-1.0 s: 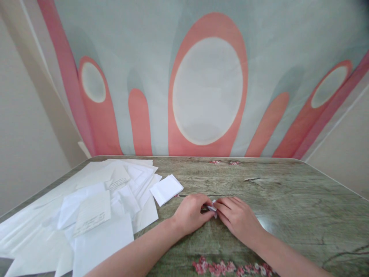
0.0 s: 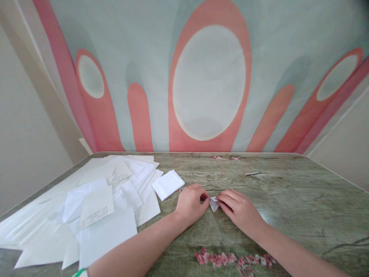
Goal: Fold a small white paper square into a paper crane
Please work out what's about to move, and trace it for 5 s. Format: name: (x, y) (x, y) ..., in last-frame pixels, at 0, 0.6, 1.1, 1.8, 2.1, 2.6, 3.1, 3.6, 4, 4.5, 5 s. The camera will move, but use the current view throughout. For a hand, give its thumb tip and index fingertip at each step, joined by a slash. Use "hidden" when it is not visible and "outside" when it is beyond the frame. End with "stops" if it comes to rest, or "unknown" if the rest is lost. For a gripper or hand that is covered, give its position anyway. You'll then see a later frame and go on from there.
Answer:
left hand: (208, 199)/(208, 201) (210, 199)/(212, 200) (212, 197)/(216, 198) (215, 202)/(219, 199) (213, 198)/(213, 198) (210, 198)/(207, 200) (210, 197)/(210, 199) (213, 197)/(217, 198) (216, 201)/(218, 199) (217, 203)/(217, 200) (218, 205)/(215, 199)

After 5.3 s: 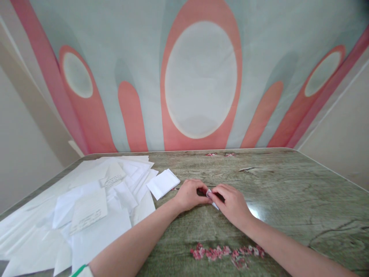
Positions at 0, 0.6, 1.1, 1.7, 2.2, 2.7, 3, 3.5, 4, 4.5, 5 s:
left hand: (213, 202)/(209, 196) (209, 193)/(210, 193) (210, 196)/(209, 194) (210, 196)/(211, 194) (207, 196)/(210, 194) (209, 194)/(209, 194) (207, 194)/(210, 194) (205, 198)/(212, 197) (200, 199)/(212, 196) stops
right hand: (211, 193)/(212, 198) (213, 191)/(214, 197) (213, 191)/(212, 196) (214, 193)/(211, 195) (212, 192)/(211, 195) (213, 191)/(211, 198) (213, 194)/(209, 198) (220, 201)/(207, 198) (218, 201)/(205, 198) (222, 206)/(207, 203) (223, 212)/(208, 202)

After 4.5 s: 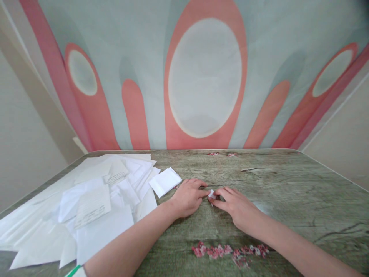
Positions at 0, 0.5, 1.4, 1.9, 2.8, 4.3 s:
left hand: (202, 199)/(213, 195) (202, 199)/(213, 194) (210, 205)/(216, 195) (209, 209)/(216, 204) (212, 204)/(213, 195) (213, 197)/(213, 201)
right hand: (223, 205)/(208, 202) (224, 211)/(210, 201) (236, 226)/(209, 206) (237, 222)/(210, 208) (217, 193)/(215, 192) (217, 193)/(216, 198)

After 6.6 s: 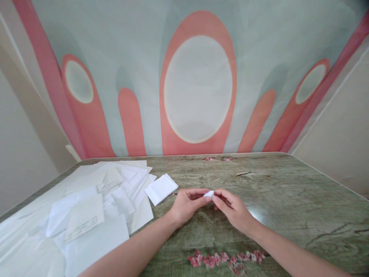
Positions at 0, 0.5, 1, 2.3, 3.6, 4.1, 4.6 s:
small folded white origami paper: (209, 195) (209, 201) (211, 207) (210, 204) (208, 203) (208, 201) (206, 197)
left hand: (211, 199)/(211, 192) (210, 200)/(203, 195) (211, 204)/(213, 203) (210, 208)/(210, 200) (210, 202)/(208, 200) (210, 198)/(208, 200) (208, 195)/(205, 196)
right hand: (214, 199)/(211, 200) (215, 198)/(212, 196) (214, 198)/(212, 199) (214, 200)/(207, 198) (211, 200)/(210, 204) (208, 204)/(211, 209) (209, 201)/(213, 209)

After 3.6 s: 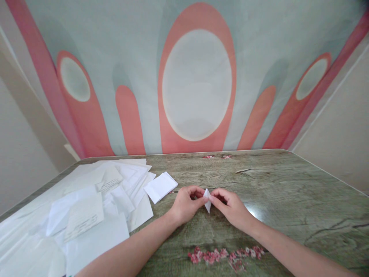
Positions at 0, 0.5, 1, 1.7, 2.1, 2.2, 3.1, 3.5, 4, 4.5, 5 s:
small folded white origami paper: (208, 200) (207, 198) (206, 194) (204, 193) (202, 191) (203, 191) (201, 189) (202, 191) (205, 193) (211, 195) (214, 192)
left hand: (209, 199)/(208, 198) (209, 196)/(207, 197) (207, 192)/(204, 193) (208, 195)/(206, 189) (205, 192)/(202, 187) (204, 191)/(201, 187) (204, 190)/(200, 186) (206, 193)/(202, 188) (208, 196)/(207, 192) (208, 193)/(208, 188) (212, 195)/(214, 197)
right hand: (210, 198)/(209, 201) (208, 201)/(210, 207) (209, 199)/(212, 206) (209, 201)/(212, 208) (208, 204)/(208, 204) (207, 204)/(208, 204) (210, 197)/(208, 204) (211, 198)/(211, 205) (209, 200)/(210, 201) (212, 194)/(213, 198) (214, 191)/(213, 195)

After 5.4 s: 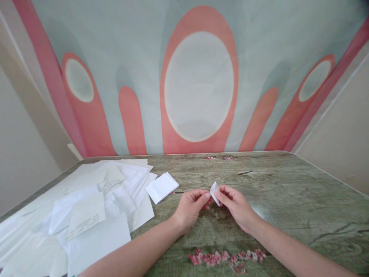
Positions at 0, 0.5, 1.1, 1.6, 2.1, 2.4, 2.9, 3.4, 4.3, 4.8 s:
left hand: (213, 195)/(216, 198) (211, 195)/(215, 197) (209, 196)/(214, 197) (209, 196)/(211, 192) (208, 193)/(210, 195) (209, 193)/(210, 195) (209, 196)/(212, 198) (210, 198)/(212, 199) (208, 194)/(208, 196) (212, 199)/(208, 190)
right hand: (215, 193)/(214, 197) (215, 193)/(214, 197) (214, 194)/(214, 199) (212, 195)/(214, 203) (212, 197)/(212, 202) (213, 196)/(212, 202) (215, 200)/(212, 198) (215, 200)/(210, 199) (212, 196)/(212, 203) (213, 195)/(212, 201)

